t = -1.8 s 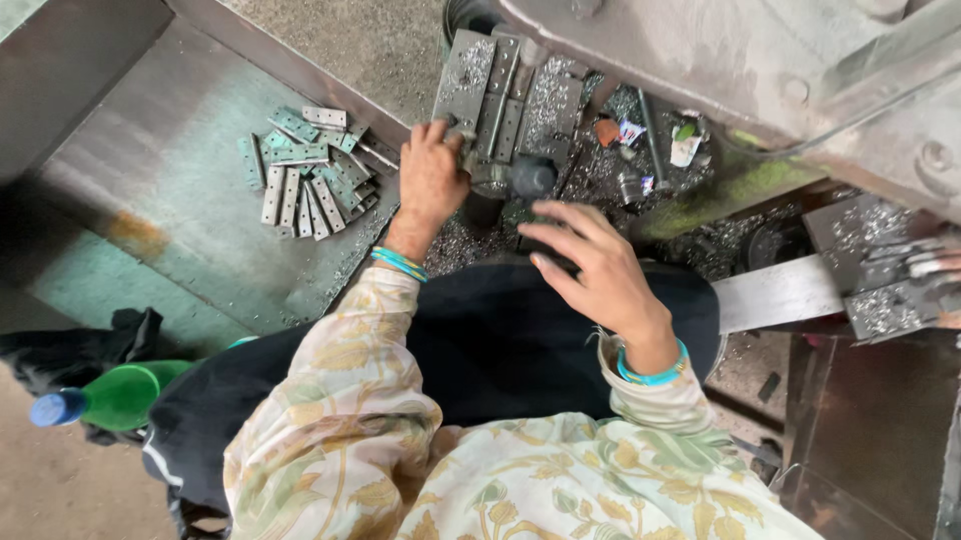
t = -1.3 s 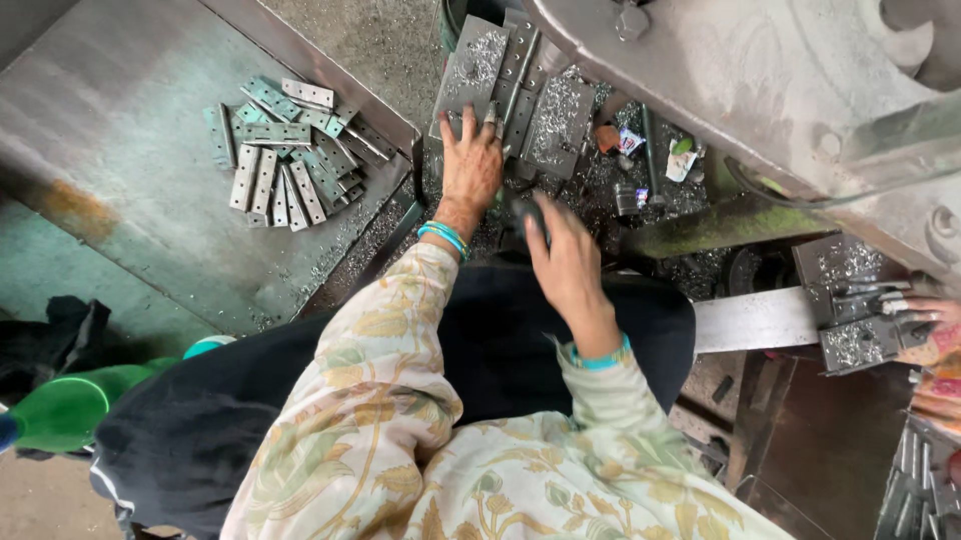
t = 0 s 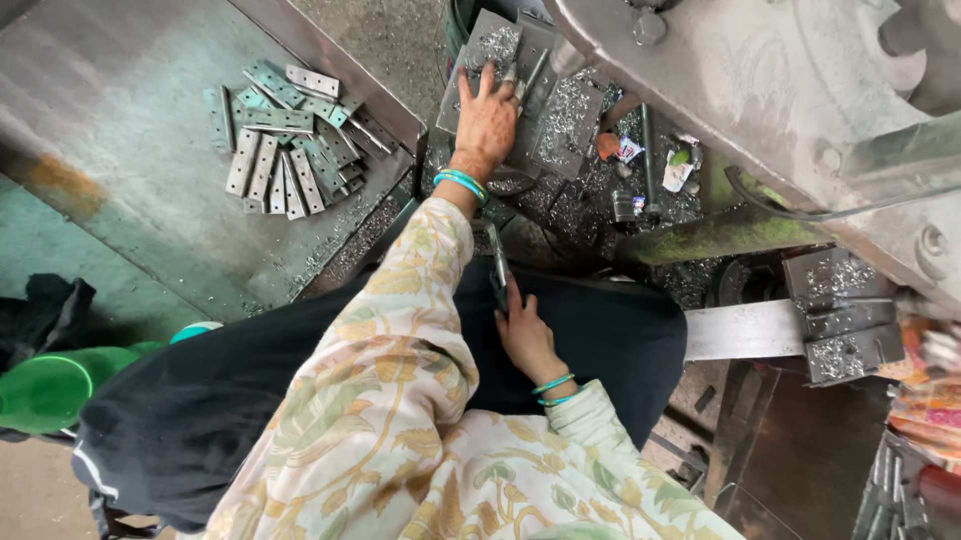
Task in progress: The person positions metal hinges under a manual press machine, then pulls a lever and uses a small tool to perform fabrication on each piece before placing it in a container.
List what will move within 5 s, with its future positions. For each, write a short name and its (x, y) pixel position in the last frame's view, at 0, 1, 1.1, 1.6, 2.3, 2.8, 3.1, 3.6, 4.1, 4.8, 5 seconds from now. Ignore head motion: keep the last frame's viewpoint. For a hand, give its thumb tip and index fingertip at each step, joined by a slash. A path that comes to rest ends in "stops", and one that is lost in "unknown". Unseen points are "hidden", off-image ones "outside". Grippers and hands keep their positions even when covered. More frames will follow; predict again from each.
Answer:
bent metal press lever with black grip: (499, 267) (504, 265) (505, 264) (515, 243) (537, 196) (537, 196) (534, 193) (504, 258) (503, 255) (509, 236) (504, 247)
steel butt hinge: (529, 85) (540, 73) (540, 72) (511, 135) (524, 161) (511, 128) (513, 120) (516, 112) (522, 97) stops
left hand: (509, 114)/(515, 94) (528, 92)/(529, 76) (520, 94)/(524, 81) (486, 179)/(497, 144) (487, 158)/(494, 149) (504, 156)/(496, 130) (505, 152)/(501, 134) (505, 144)/(504, 120) (511, 127)/(507, 112) stops
right hand: (498, 316)/(515, 275) (496, 318)/(504, 276) (496, 315)/(503, 274) (512, 279)/(520, 241) (552, 169)/(561, 142) (542, 167)/(541, 142) (546, 189)/(548, 158) (506, 304)/(521, 262) (499, 293)/(521, 255) (504, 266)/(526, 257) (500, 280)/(519, 259)

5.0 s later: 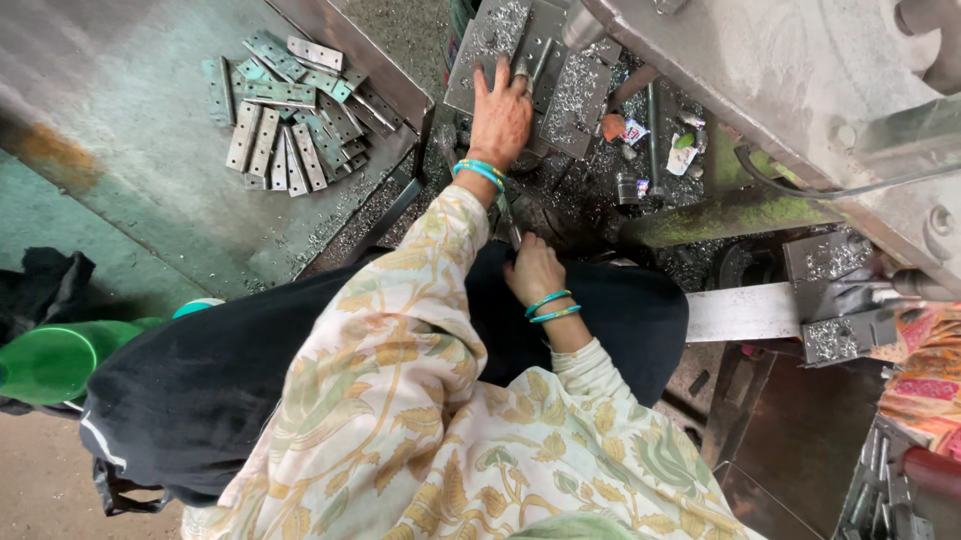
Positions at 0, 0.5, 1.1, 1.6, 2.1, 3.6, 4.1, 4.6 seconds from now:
bent metal press lever with black grip: (514, 231) (514, 224) (508, 239) (511, 238) (511, 242) (512, 226) (494, 212) (500, 210)
steel butt hinge: (536, 72) (535, 66) (540, 59) (543, 64) (538, 62) (537, 47) stops
left hand: (521, 109)/(519, 96) (522, 105)/(518, 93) (525, 96)/(525, 84) (522, 106)/(526, 81) (521, 106)/(520, 89) (465, 109)/(472, 76) (315, 178)/(296, 156) (323, 186)/(309, 162)
right hand: (510, 263)/(528, 243) (513, 258)/(528, 244) (502, 273)/(522, 247) (505, 270)/(525, 240) (507, 269)/(525, 239) (509, 254)/(526, 228) (499, 251)/(516, 215) (503, 251)/(521, 215)

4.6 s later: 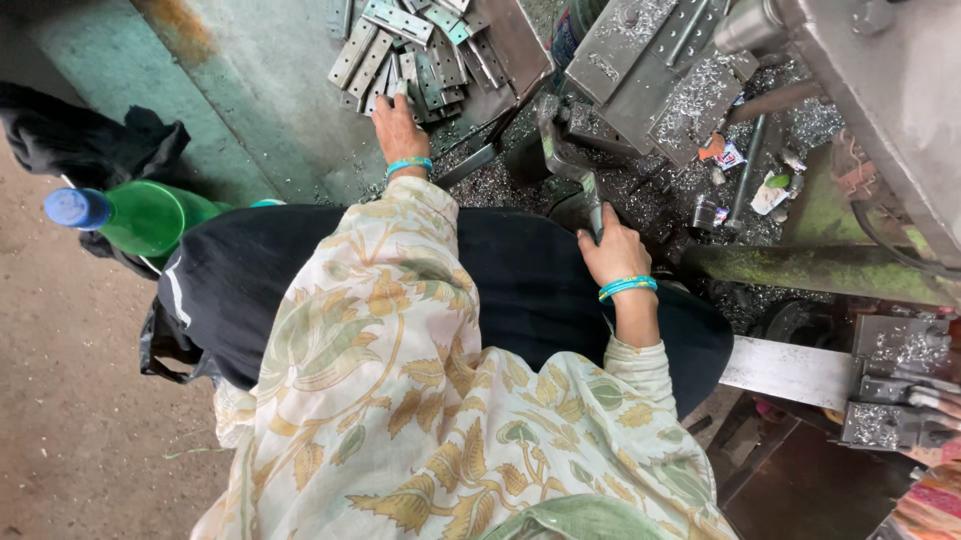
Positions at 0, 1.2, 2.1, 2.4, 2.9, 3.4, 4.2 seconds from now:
bent metal press lever with black grip: (590, 192) (596, 187) (599, 183) (594, 186) (579, 194) (578, 190) (610, 215)
steel butt hinge: hidden hidden hidden hidden (408, 73) (552, 71) (649, 107)
left hand: (414, 119)/(409, 92) (429, 124)/(424, 95) (405, 115)/(361, 100) (401, 121)/(368, 111) (399, 88)/(361, 70) (534, 67)/(508, 16) (622, 142)/(633, 113)
right hand: (582, 233)/(608, 203) (583, 230)/(612, 201) (585, 229)/(611, 202) (585, 230)/(603, 205) (575, 236)/(593, 205) (578, 233)/(591, 206) (591, 256)/(621, 215)

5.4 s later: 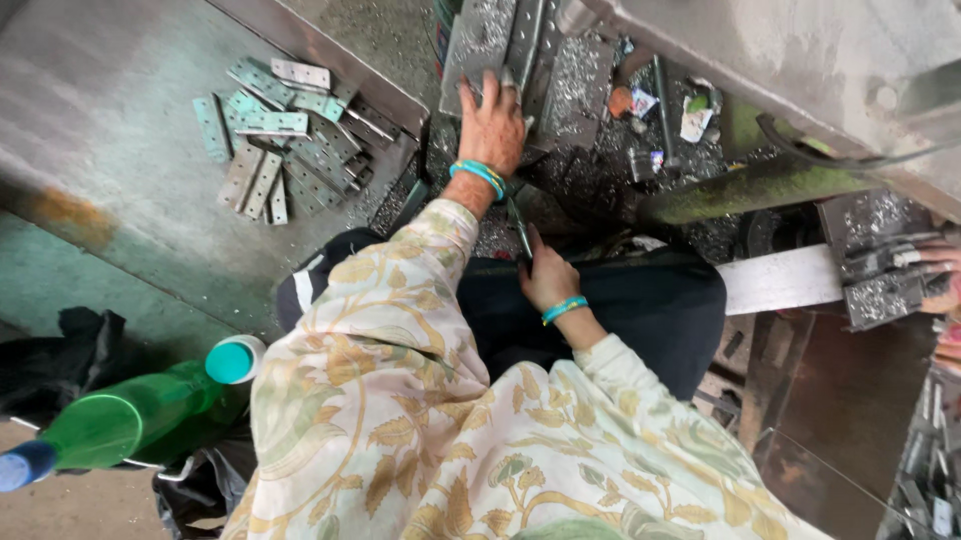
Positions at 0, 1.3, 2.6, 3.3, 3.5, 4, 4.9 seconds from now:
steel butt hinge: (524, 81) (535, 48) (527, 44) (517, 109) (549, 125) (526, 100) (527, 62)
left hand: (520, 126)/(509, 104) (512, 98)/(513, 79) (517, 95)/(509, 73) (509, 131)/(511, 113) (528, 116)/(520, 105) (516, 130)/(507, 92) (511, 98)/(509, 81)
right hand: (522, 265)/(533, 222) (524, 257)/(538, 216) (524, 255)/(533, 216) (527, 238)/(535, 200) (564, 175)/(593, 133) (540, 157)/(532, 122) (526, 269)/(533, 221)

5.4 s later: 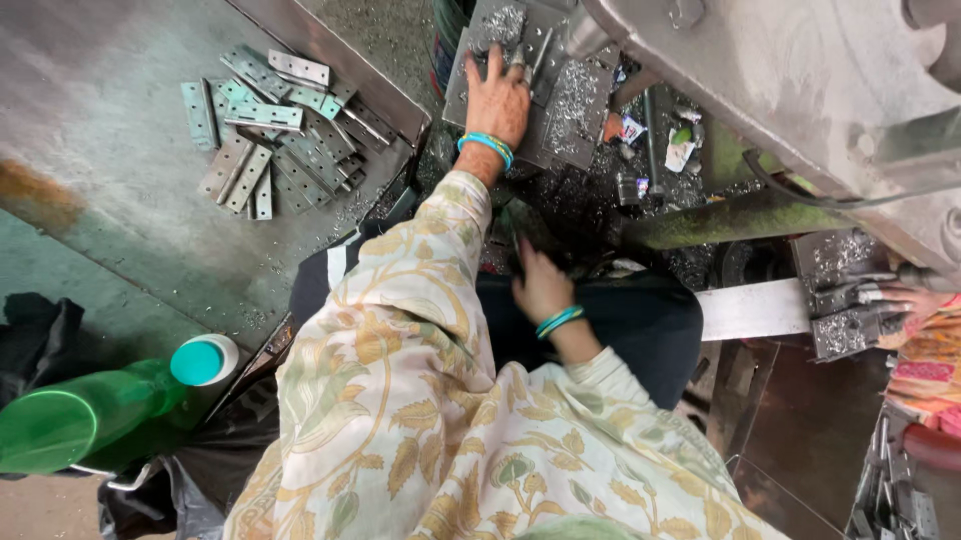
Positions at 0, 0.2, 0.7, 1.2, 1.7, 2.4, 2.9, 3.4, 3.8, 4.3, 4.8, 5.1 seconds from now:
bent metal press lever with black grip: (518, 246) (514, 248) (517, 258) (493, 232) (495, 219) (520, 227) (519, 232) (512, 250) (521, 227) (519, 242) (511, 254) (523, 224)
steel butt hinge: (538, 63) (538, 58) (549, 47) (539, 43) (539, 43) (539, 43) (539, 42) (537, 37) (540, 33) (542, 30) stops
steel butt hinge: (234, 172) (234, 172) (234, 172) (234, 172) (246, 163) (500, 90) (521, 105) (523, 91) (524, 93) (524, 96) (525, 92) (529, 84)
right hand: (516, 282)/(524, 235) (509, 285)/(523, 234) (506, 287)/(520, 253) (505, 268)/(509, 229) (508, 264)/(513, 223) (516, 265)/(523, 221) (513, 271)/(520, 225) (507, 281)/(518, 233) (514, 265)/(524, 225) (516, 274)/(524, 227) (504, 288)/(517, 243) (518, 267)/(530, 221)

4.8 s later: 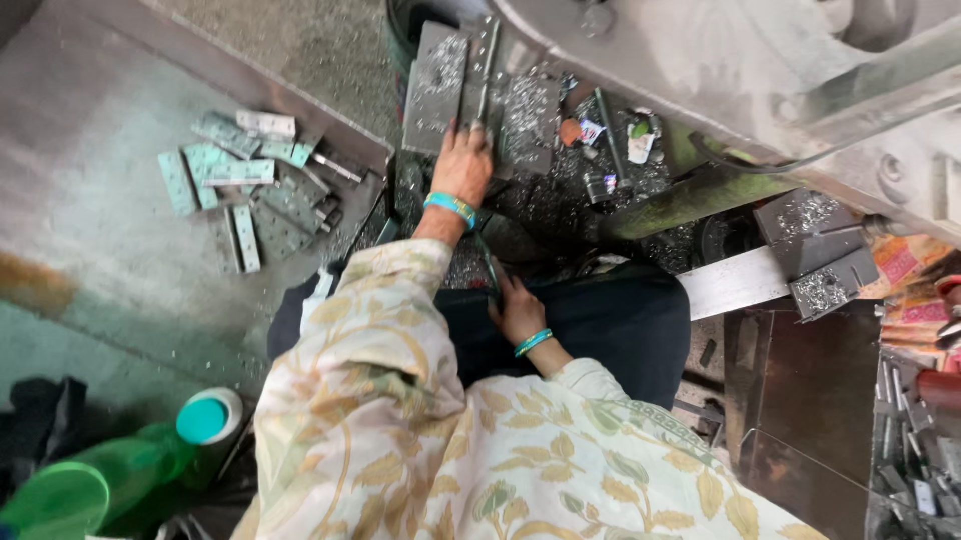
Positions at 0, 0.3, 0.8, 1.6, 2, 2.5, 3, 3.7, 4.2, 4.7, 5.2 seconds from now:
bent metal press lever with black grip: (490, 267) (495, 237) (498, 257) (491, 251) (493, 258) (490, 241) (502, 249) (502, 249) (486, 266) (485, 270) (486, 261)
steel butt hinge: (480, 116) (490, 104) (487, 91) (483, 83) (487, 79) (476, 146) (497, 163) (474, 130) (473, 121) (477, 109) (476, 94)
left hand: (480, 152)/(478, 138) (471, 151)/(469, 133) (470, 136)/(468, 122) (477, 132)/(470, 119) (473, 130)/(471, 114) (464, 184)/(460, 164) (466, 158)/(469, 139) (470, 164)/(466, 143) (461, 160)/(459, 145) (470, 138)/(466, 121) (472, 129)/(469, 118)
right hand: (489, 301)/(494, 257) (499, 278)/(503, 234) (496, 292)/(499, 248) (497, 286)/(498, 243) (496, 298)/(500, 250) (494, 273)/(496, 228) (519, 217)/(530, 176) (494, 195)/(495, 164) (483, 301)/(492, 250) (483, 301)/(492, 253) (490, 290)/(495, 245)

